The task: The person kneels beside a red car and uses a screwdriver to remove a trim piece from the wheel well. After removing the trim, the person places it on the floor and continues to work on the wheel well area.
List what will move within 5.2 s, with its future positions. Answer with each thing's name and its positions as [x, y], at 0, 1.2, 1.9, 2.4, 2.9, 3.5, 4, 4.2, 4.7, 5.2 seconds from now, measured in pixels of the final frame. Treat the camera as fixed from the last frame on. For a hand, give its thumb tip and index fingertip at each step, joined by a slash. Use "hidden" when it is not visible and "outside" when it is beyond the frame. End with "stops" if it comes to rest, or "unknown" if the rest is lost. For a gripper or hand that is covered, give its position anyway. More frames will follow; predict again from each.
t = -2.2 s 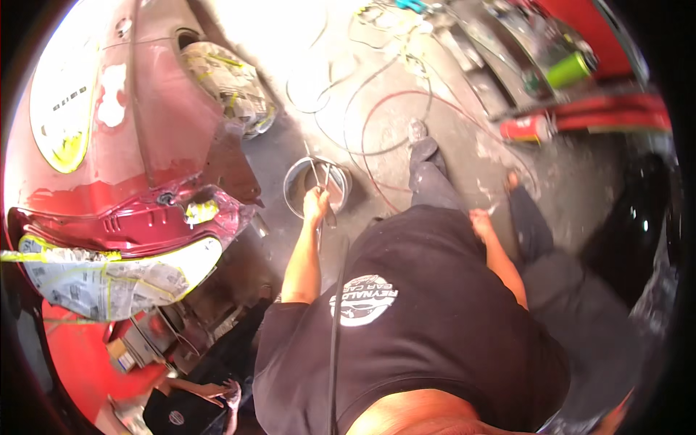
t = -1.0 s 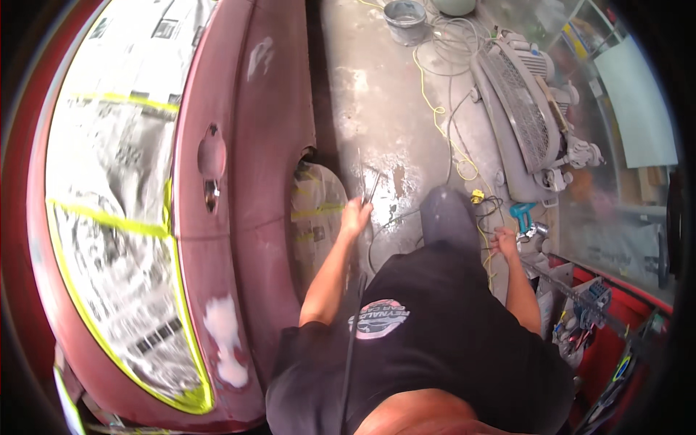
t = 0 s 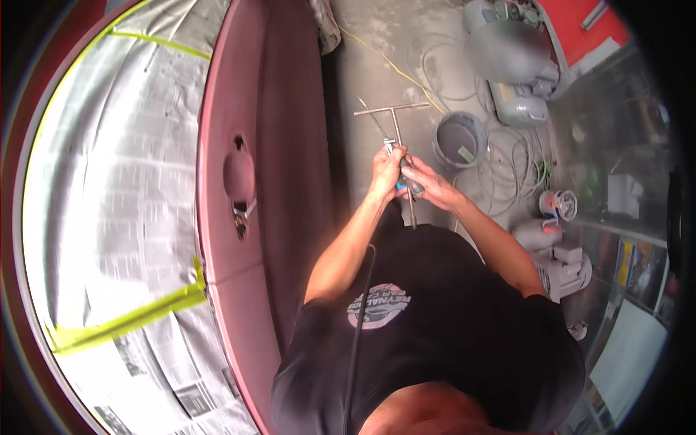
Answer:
T-handle wrench and long tool bunch: [400, 147] outside outside outside outside outside outside outside outside outside
stubby blue and black screwdriver: [400, 183] outside outside outside outside outside outside outside outside outside
left hand: [405, 146]/[405, 150] outside outside outside outside outside outside outside outside outside
right hand: [408, 169]/[404, 158] outside outside outside outside outside outside outside outside outside

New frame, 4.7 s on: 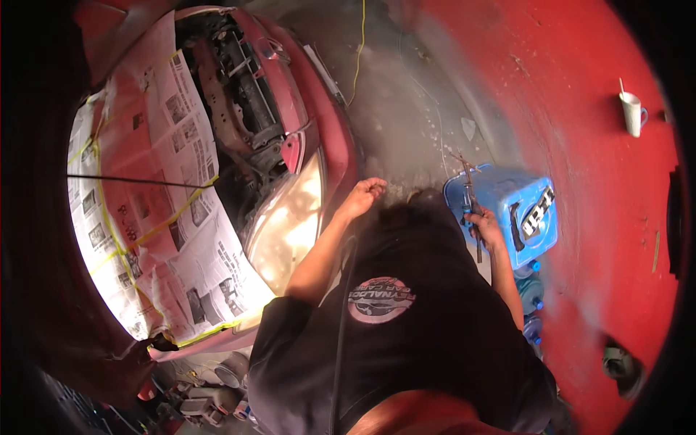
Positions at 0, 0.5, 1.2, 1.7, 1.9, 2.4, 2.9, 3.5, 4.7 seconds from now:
T-handle wrench and long tool bunch: [471, 196] [438, 49] outside outside outside outside [179, 3] [157, 47] [197, 86]
stubby blue and black screwdriver: [469, 214] [445, 58] outside outside outside outside outside [156, 40] [200, 80]
left hand: [376, 193]/[386, 187] [359, 86]/[366, 82] [302, 11]/[303, 13] [284, 6]/[285, 9] [273, 1]/[274, 5] outside outside [170, 13]/[172, 15] [156, 61]/[150, 64]
right hand: [467, 215]/[467, 212] [445, 56]/[444, 57] outside outside outside outside outside [155, 40]/[157, 41] [195, 81]/[193, 86]

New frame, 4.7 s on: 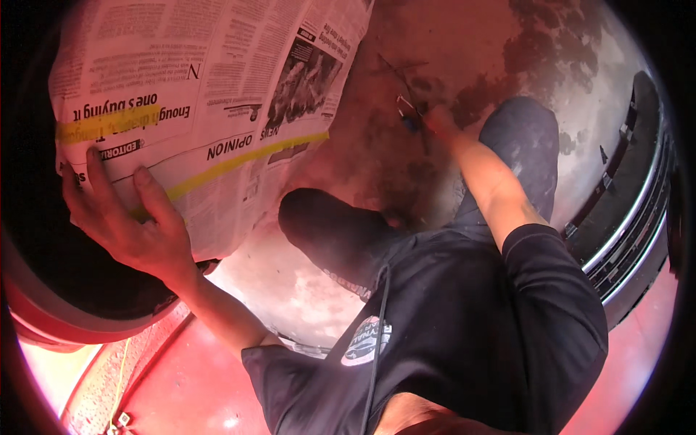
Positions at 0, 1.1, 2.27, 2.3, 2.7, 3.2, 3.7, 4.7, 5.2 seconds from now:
T-handle wrench and long tool bunch: [409, 98] [391, 81] [407, 93] [408, 94] [417, 115] stops
stubby blue and black screwdriver: [409, 117] [385, 79] [409, 82] [409, 83] [417, 77] [361, 107] [357, 104] outside hidden
left hand: [132, 165]/[97, 141] [135, 172]/[91, 154] [45, 277]/[31, 222] [45, 277]/[31, 222] [73, 267]/[53, 248] unknown
right hand: [423, 109]/[425, 95] [389, 91]/[381, 76] [411, 92]/[400, 76] [412, 91]/[401, 75] [417, 75]/[405, 67] [366, 104]/[346, 92] [364, 100]/[341, 79] outside unknown

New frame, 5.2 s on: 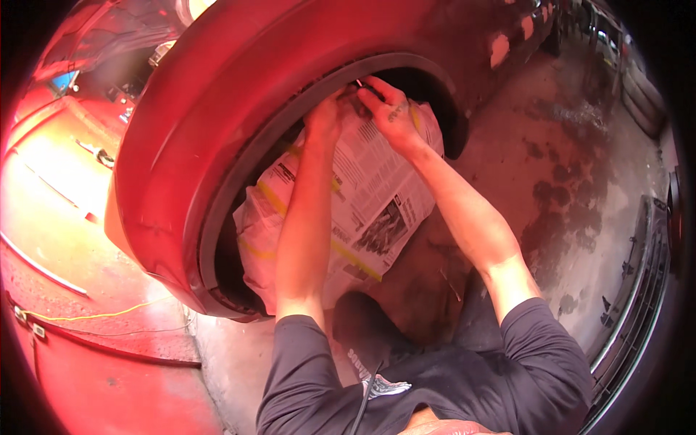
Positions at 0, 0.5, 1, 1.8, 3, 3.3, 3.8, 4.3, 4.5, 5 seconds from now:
left hand: [343, 80]/[341, 70] [345, 84]/[345, 76] [346, 81]/[344, 74] [348, 83]/[349, 77] [361, 82]/[364, 83] [356, 82]/[358, 86] [357, 81]/[362, 83] [355, 84]/[359, 86] [357, 81]/[363, 87] [347, 82]/[342, 70]
right hand: [361, 93]/[355, 82] [365, 93]/[357, 83] [362, 94]/[353, 82] [364, 96]/[354, 87] [382, 85]/[365, 84] [379, 86]/[360, 84] [378, 88]/[362, 84] [374, 89]/[359, 86] [384, 84]/[368, 84] [355, 96]/[346, 91]

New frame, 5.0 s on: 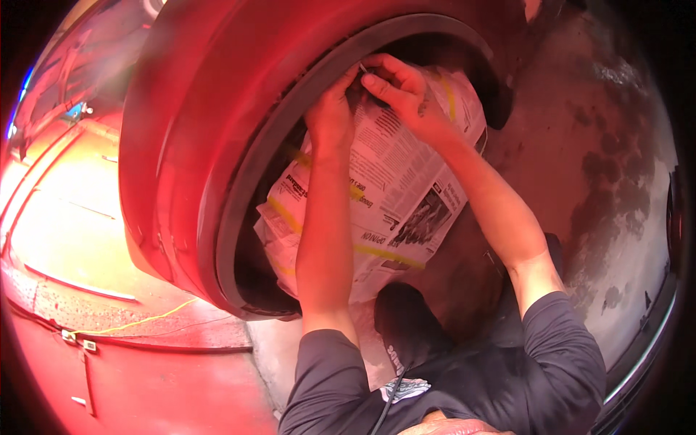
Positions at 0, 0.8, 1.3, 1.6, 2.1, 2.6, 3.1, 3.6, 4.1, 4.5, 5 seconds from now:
stubby blue and black screwdriver: [372, 83] [368, 75] [366, 75] [374, 76] [374, 81] [377, 87] [380, 83] stops
left hand: [353, 63]/[344, 49] [353, 62]/[345, 45] [347, 64]/[339, 48] [350, 60]/[344, 46] [351, 58]/[349, 47] [362, 61]/[357, 52] [364, 58]/[367, 51] [374, 56]/[371, 47] [367, 61]/[368, 52] [370, 63]/[364, 54] [365, 59]/[357, 51]
right hand: [367, 80]/[356, 74] [370, 66]/[362, 82] [362, 76]/[361, 74] [379, 95]/[378, 85] [381, 106]/[377, 89] [377, 104]/[379, 83] [385, 109]/[385, 87] [395, 94]/[386, 78] [392, 93]/[386, 77] [385, 104]/[390, 82] [386, 102]/[384, 76]

